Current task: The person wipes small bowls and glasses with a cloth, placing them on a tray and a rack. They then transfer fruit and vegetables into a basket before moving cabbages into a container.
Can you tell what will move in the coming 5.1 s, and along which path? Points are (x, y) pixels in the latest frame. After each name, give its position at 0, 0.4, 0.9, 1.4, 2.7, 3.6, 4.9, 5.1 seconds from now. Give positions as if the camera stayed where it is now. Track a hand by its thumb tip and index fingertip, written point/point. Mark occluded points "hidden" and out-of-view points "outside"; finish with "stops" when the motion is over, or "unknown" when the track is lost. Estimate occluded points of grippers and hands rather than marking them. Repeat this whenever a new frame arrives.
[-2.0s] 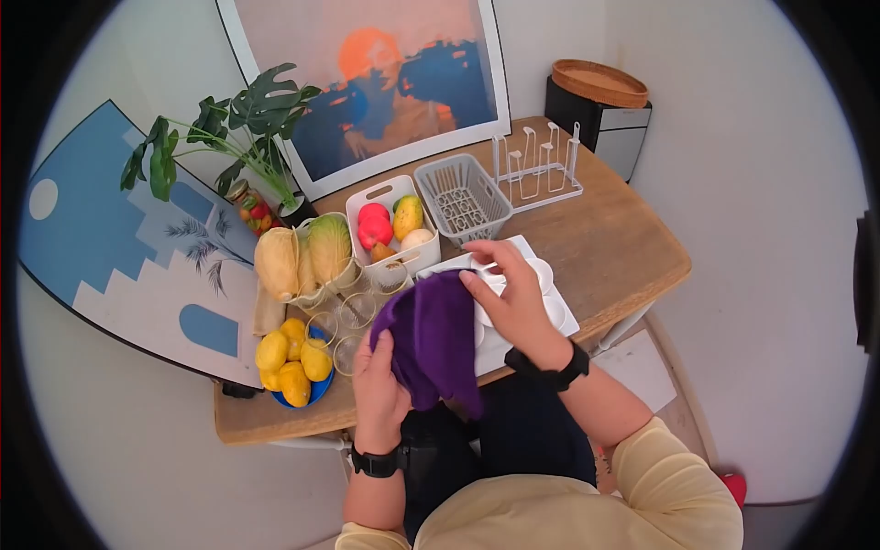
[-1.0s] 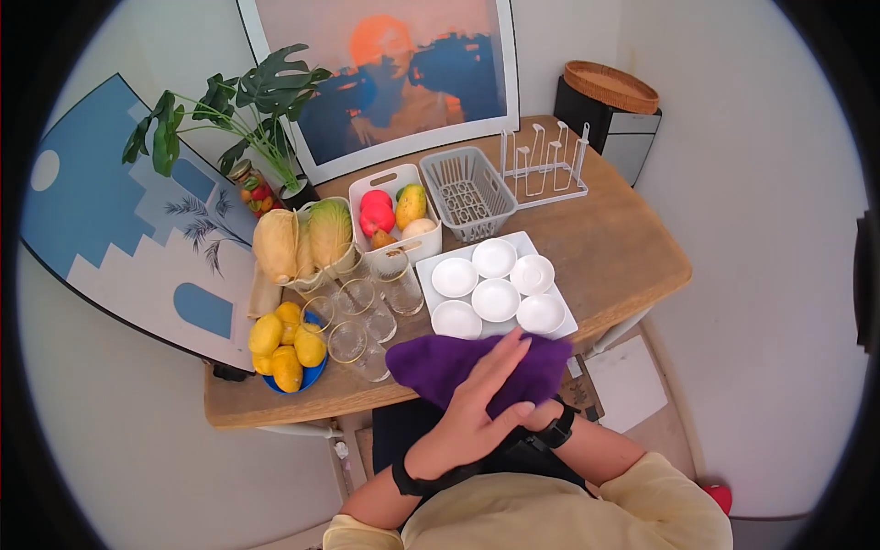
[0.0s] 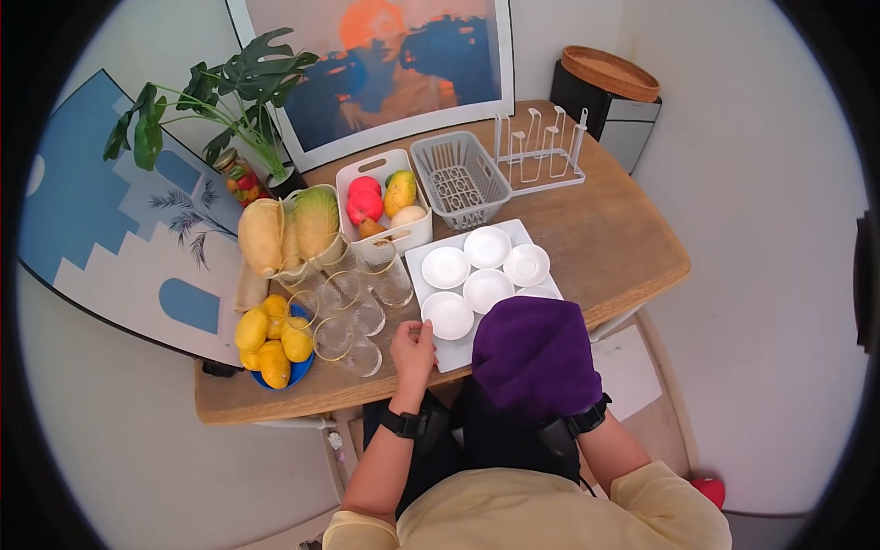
purple cloth: (535, 355) (520, 336) (441, 323) (420, 345) (426, 355) (415, 359) (427, 360) (432, 348)
small white bowl: (447, 315) (436, 333) hidden hidden (447, 327) (580, 272) stops
small white bowl: (487, 290) (487, 290) (487, 290) (487, 290) (487, 290) (487, 290) (455, 319) (450, 306)
left hand: (429, 321)/(425, 327) (412, 346)/(414, 353) (434, 377)/(429, 393) (417, 338)/(413, 329) (419, 341)/(406, 322) (382, 348)/(405, 324) (432, 334)/(431, 319) (429, 320)/(425, 301)
right hand: (502, 364)/(504, 347) (492, 335)/(492, 312) (454, 297)/(449, 285) (443, 349)/(448, 333) (459, 337)/(451, 321) (592, 279)/(585, 283) (473, 346)/(470, 341) (480, 332)/(482, 315)

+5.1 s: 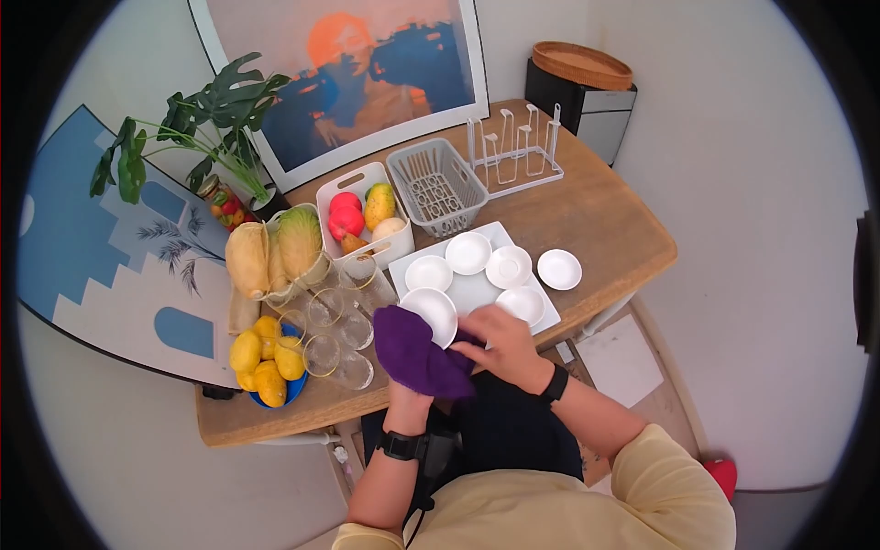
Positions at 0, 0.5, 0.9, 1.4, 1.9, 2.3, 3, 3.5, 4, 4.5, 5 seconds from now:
small white bowl: (430, 315) (429, 327) (419, 323) (424, 321) (417, 319) (418, 326) (565, 261) (557, 267) stops
small white bowl: (521, 304) (521, 304) (521, 304) (521, 304) (521, 304) (521, 304) (521, 304) (521, 304) (476, 330) (417, 326) (423, 338)
left hand: (412, 331)/(407, 311) (416, 344)/(392, 325) (425, 348)/(406, 328) (430, 342)/(409, 318) (425, 336)/(396, 315) (407, 338)/(388, 320) (407, 342)/(406, 327) (396, 341)/(402, 323) (414, 345)/(414, 325) (395, 331)/(385, 312) (417, 345)/(386, 322)
right hand: (461, 339)/(462, 322) (472, 302)/(455, 304) (439, 334)/(446, 334) (442, 325)/(451, 333) (435, 331)/(446, 337) (443, 317)/(445, 307) (582, 263)/(580, 272) (568, 266)/(580, 266) (503, 328)/(498, 315) (472, 343)/(472, 327) (479, 307)/(471, 297)

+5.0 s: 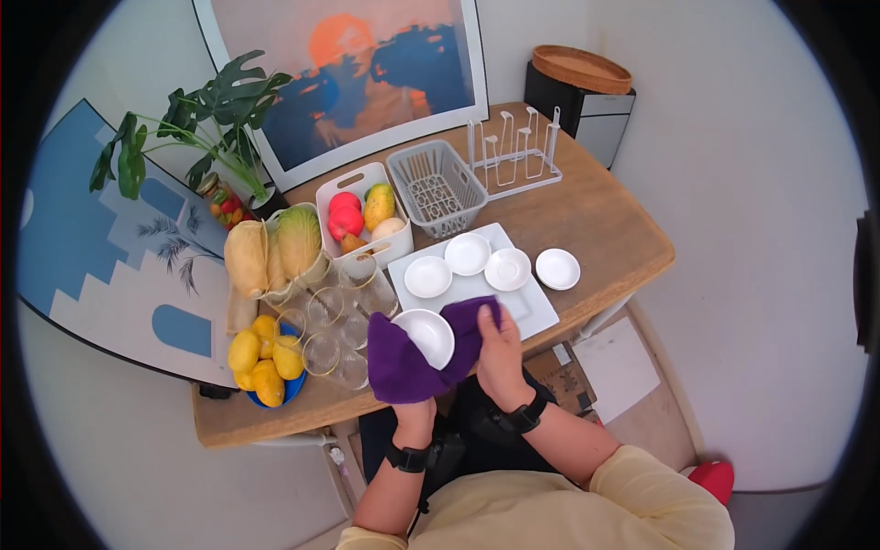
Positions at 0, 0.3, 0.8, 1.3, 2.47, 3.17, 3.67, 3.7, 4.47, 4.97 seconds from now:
purple cloth: (417, 363) (412, 360) (411, 357) (410, 342) (415, 346) (412, 349) (415, 352) (414, 351) (415, 347) (415, 363)
small white bowl: (425, 337) (448, 359) (439, 326) (428, 304) (513, 264) (558, 265) stops
small white bowl: (507, 269) (507, 269) (507, 269) (507, 269) (507, 269) (507, 269) (507, 269) (507, 271) (400, 311) hidden
left hand: (418, 344)/(387, 321) (406, 340)/(394, 318) (422, 342)/(410, 310) (424, 328)/(398, 302) (394, 323)/(404, 308) (416, 331)/(409, 313) (436, 333)/(417, 316) (437, 335)/(418, 318) (408, 315)/(385, 295) (421, 335)/(405, 311)
right hand: (480, 307)/(472, 297) (437, 323)/(428, 300) (439, 337)/(439, 339) (431, 311)/(443, 319) (527, 261)/(527, 260) (578, 263)/(580, 268) (524, 263)/(530, 261) (525, 265)/(531, 262) (450, 328)/(441, 315) (426, 324)/(426, 311)

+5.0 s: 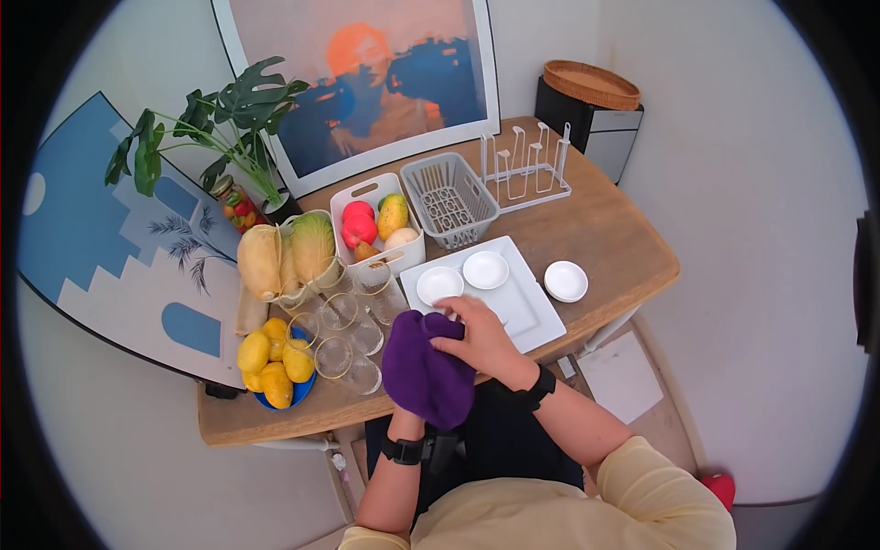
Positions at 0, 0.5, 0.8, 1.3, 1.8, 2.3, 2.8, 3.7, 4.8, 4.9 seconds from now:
small white bowl: hidden hidden hidden (466, 327) (574, 276) (566, 275) stops
small white bowl: (485, 269) (485, 269) (485, 269) (485, 269) (485, 269) (485, 269) (469, 272) hidden (412, 330) (421, 331)
left hand: (432, 342)/(418, 318) (429, 333)/(422, 314) (415, 333)/(407, 315) (434, 335)/(422, 317) (421, 337)/(424, 319) (404, 334)/(419, 319) (449, 340)/(444, 329) (431, 331)/(425, 310) (425, 333)/(397, 310) (416, 330)/(394, 309)
right hand: (439, 331)/(439, 319) (445, 314)/(445, 303) (449, 329)/(440, 299) (470, 314)/(473, 312) (585, 274)/(588, 277) (530, 273)/(543, 247) (477, 303)/(472, 254) (444, 322)/(440, 307) (456, 326)/(457, 324) (465, 304)/(467, 293)

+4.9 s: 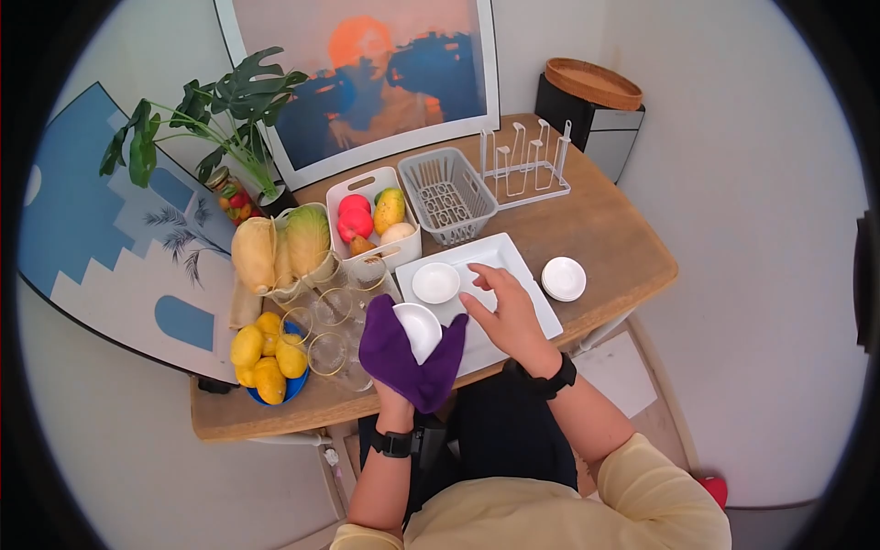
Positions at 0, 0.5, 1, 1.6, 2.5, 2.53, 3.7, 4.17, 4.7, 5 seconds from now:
purple cloth: (410, 362) (424, 357) (424, 359) (417, 358) (440, 356) (439, 354) (441, 345) (437, 350) (454, 360) (450, 356)
small white bowl: (418, 330) (521, 277) (565, 274) (570, 276) (570, 276) (570, 276) (570, 276) (570, 276) (570, 276) hidden
small white bowl: (436, 282) (436, 282) (436, 282) (436, 282) (440, 311) (436, 312) hidden (433, 318) (472, 307) (564, 270)
left hand: (412, 327)/(390, 305) (444, 337)/(408, 309) (446, 343)/(404, 315) (452, 343)/(409, 314) (421, 315)/(423, 305) (420, 316)/(420, 304) (433, 328)/(424, 311) (419, 326)/(412, 313) (419, 327)/(422, 321) (409, 330)/(416, 323)
right hand: (462, 301)/(465, 291) (543, 283)/(542, 276) (584, 280)/(584, 278) (520, 265)/(540, 241) (449, 343)/(442, 271) (458, 336)/(460, 267) (449, 317)/(456, 310) (459, 322)/(461, 321) (501, 297)/(500, 292) (582, 273)/(581, 273)

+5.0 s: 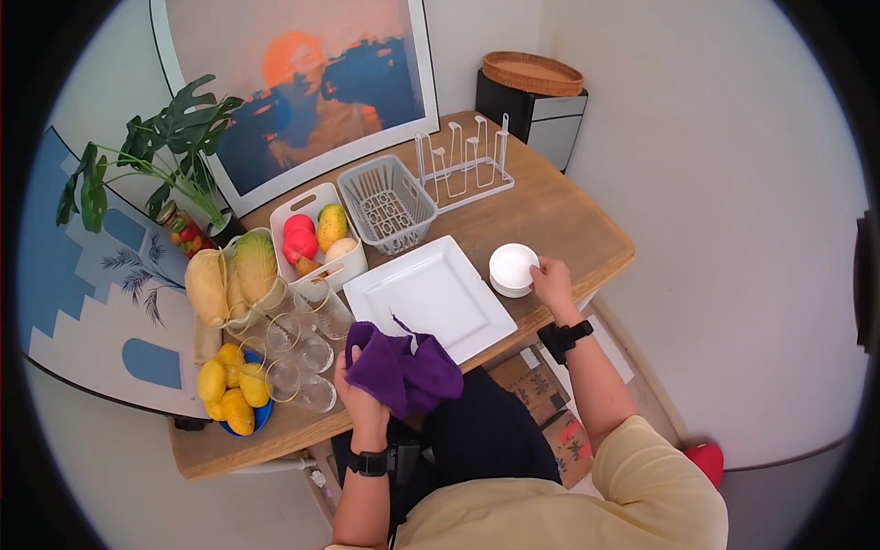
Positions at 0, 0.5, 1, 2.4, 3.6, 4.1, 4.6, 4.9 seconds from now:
purple cloth: (400, 368) (400, 366) (438, 320) (435, 357) (413, 348) (398, 346) (404, 341) (401, 339)
left hand: (356, 348)/(363, 339) (355, 345)/(362, 336) (381, 366)/(374, 344) (383, 371)/(376, 346) (369, 351)/(355, 332) (425, 353)/(405, 326) (422, 370)/(421, 339) (421, 370)/(420, 339)
right hand: (530, 267)/(530, 267) (529, 268)/(541, 267) (457, 302)/(452, 269) (427, 369)/(417, 355) (448, 326)/(439, 307) (429, 349)/(423, 315) (508, 298)/(503, 241) (507, 292)/(505, 238)

